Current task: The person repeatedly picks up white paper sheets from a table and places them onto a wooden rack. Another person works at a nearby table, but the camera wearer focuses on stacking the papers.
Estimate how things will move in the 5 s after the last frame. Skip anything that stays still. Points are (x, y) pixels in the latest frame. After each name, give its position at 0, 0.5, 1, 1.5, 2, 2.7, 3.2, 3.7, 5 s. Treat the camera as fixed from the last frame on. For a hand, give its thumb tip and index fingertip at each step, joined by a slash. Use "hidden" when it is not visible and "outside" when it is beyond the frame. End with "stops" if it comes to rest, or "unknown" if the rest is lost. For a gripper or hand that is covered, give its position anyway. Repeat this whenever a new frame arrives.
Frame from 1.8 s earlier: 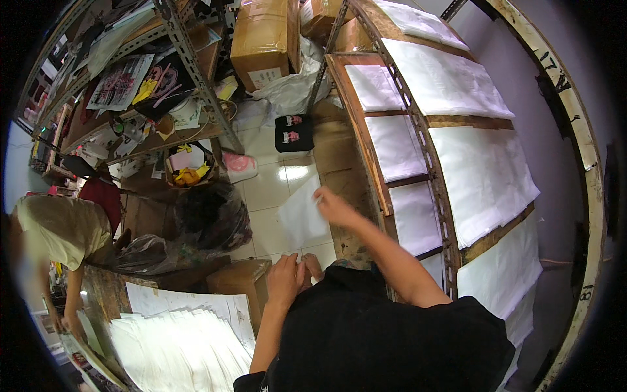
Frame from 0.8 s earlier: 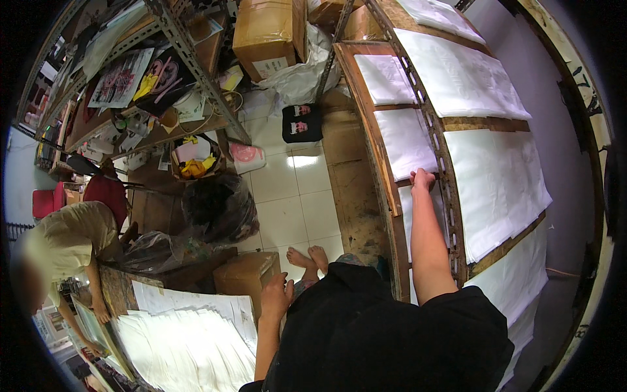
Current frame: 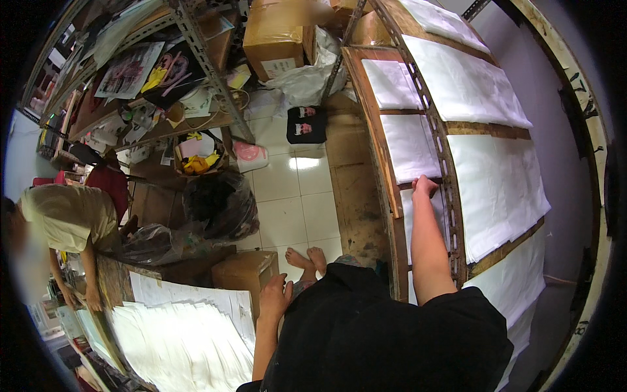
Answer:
white printed sheet: hidden hidden (91, 369) (91, 369) (145, 350) (202, 316) (314, 289) (445, 214) (454, 214)
left hand: (291, 283)/(286, 277) (266, 282)/(261, 276) (211, 349)/(204, 349) (185, 361)/(175, 359) (181, 326)/(174, 326) (241, 313)/(238, 315) (319, 331)/(316, 324) (308, 333)/(304, 330) (307, 335)/(304, 330)
right hand: (421, 176)/(422, 177) (325, 209)/(326, 209) (324, 223)/(327, 220) (319, 254)/(322, 248) (322, 261)/(325, 258) (259, 327)/(249, 309) (370, 256)/(374, 246) (468, 236)/(470, 237) (468, 237)/(470, 238)

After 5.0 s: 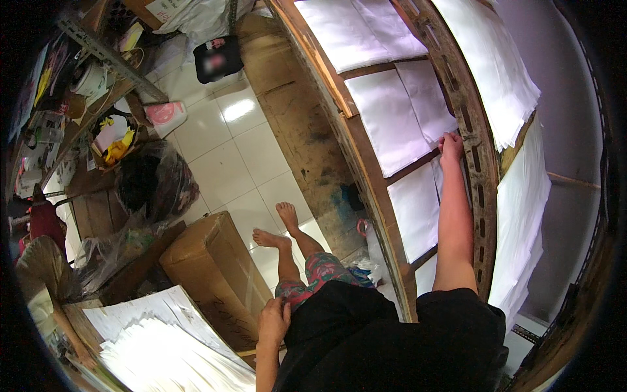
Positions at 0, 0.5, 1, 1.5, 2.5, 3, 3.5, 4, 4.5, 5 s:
white printed sheet: (427, 101) (427, 102) (427, 102) (430, 106) hidden hidden (458, 164) hidden hidden hidden
white printed sheet: hidden hidden hidden hidden outside (133, 367) (153, 334) (301, 215) (383, 114) (388, 120)
left hand: (288, 304)/(282, 299) (285, 305)/(280, 301) (283, 304)/(279, 300) (283, 303)/(278, 300) (169, 379)/(159, 379) (158, 369)/(159, 367) (214, 307)/(209, 313) (262, 310)/(250, 305) (243, 316)/(232, 309) (251, 309)/(240, 302)
right hand: (445, 134)/(447, 135) (439, 134)/(439, 140) (438, 133)/(440, 139) (440, 142)/(440, 148) (232, 177)/(229, 174) (263, 212)/(263, 210) (229, 327)/(207, 298) (330, 176)/(333, 165) (404, 139)/(408, 137) (404, 150)/(407, 151)

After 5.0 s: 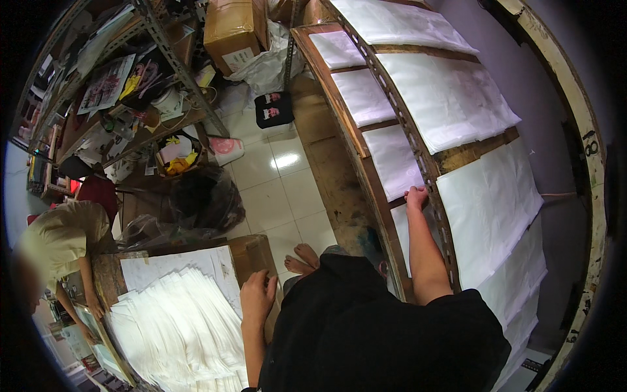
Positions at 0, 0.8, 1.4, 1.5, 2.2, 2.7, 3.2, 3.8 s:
white printed sheet: hidden hidden (100, 371) (100, 371) (100, 371) (146, 346) (167, 292) (265, 287)
left hand: (275, 278)/(268, 273) (275, 277)/(268, 272) (231, 324)/(225, 317) (220, 326)/(210, 322) (195, 360)/(186, 356) (172, 336)/(168, 338) (168, 319)/(168, 318) (299, 309)/(293, 310)
right hand: (411, 188)/(414, 188) (316, 222)/(317, 220) (306, 207)/(309, 207) (303, 209)/(306, 208) (306, 233)/(309, 230) (316, 250)/(319, 245) (323, 266)/(326, 262) (297, 300)/(293, 293)

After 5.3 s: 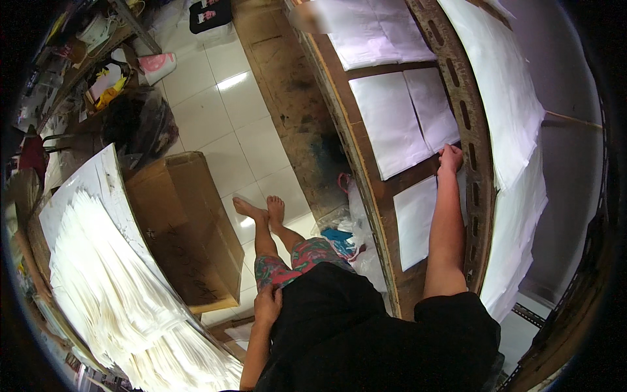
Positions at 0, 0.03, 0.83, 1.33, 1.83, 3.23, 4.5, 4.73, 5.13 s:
white printed sheet: hidden hidden hidden hidden hidden (56, 250) (395, 126) (391, 124) (386, 121)
left hand: (279, 290)/(275, 289) (279, 290)/(275, 289) (254, 270)/(245, 253) (126, 339)/(122, 320) (113, 356)/(108, 343) (85, 256)/(85, 257) (277, 280)/(267, 270) stops
right hand: (445, 143)/(444, 146) (445, 144)/(445, 147) (262, 171)/(264, 170) (276, 138)/(280, 136) (247, 179)/(250, 170) (234, 182)/(237, 182) (406, 145)/(407, 150) (402, 147)/(403, 151) (397, 147)/(400, 150)

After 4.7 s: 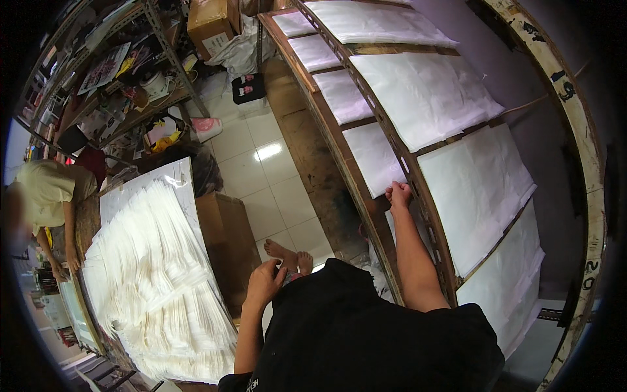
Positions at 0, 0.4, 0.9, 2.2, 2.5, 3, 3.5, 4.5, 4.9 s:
white printed sheet: hidden hidden hidden (55, 330) (55, 330) (55, 330) (99, 260) (265, 261) (388, 224)
left hand: (285, 269)/(279, 263) (287, 274)/(281, 267) (293, 272)/(286, 265) (150, 302)/(144, 295) (139, 311)/(134, 305) (118, 295)/(114, 292) (128, 263)/(128, 263) (304, 280)/(298, 273) (330, 326)/(325, 320)
right hand: (392, 180)/(395, 184) (390, 182)/(394, 185) (350, 204)/(351, 205) (299, 235)/(301, 231) (300, 220)/(302, 217) (293, 230)/(296, 226) (301, 234)/(306, 232) (303, 260)/(299, 255) (429, 233)/(433, 228)

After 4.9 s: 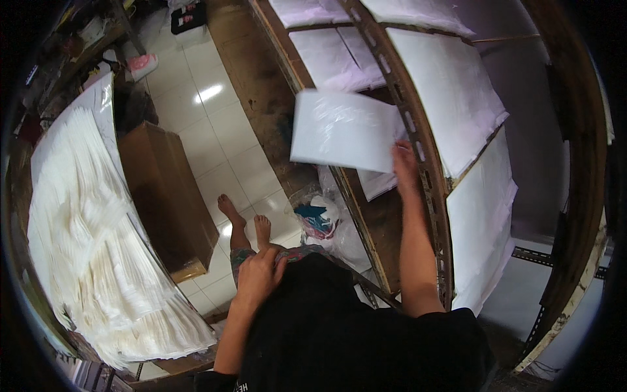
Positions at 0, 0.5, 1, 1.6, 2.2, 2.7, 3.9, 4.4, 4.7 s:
white printed sheet: (345, 130) (413, 137) (411, 138) (401, 143) stops
white printed sheet: hidden hidden hidden hidden hidden hidden (38, 241) (59, 214) (62, 194)
left hand: (283, 261)/(276, 254) (264, 287)/(258, 283) (268, 281)/(263, 277) (271, 255)/(262, 245) (87, 254)/(82, 246) (78, 280)/(76, 274) (50, 241)/(47, 243) (64, 242)/(62, 244) (51, 221)/(51, 227)
right hand: (391, 149)/(395, 144) (431, 168)/(430, 171) (426, 172)/(425, 174) (374, 158)/(375, 154) (238, 162)/(239, 158) (262, 154)/(266, 148) (251, 172)/(255, 168) (256, 182)/(261, 176) (242, 180)/(246, 176)

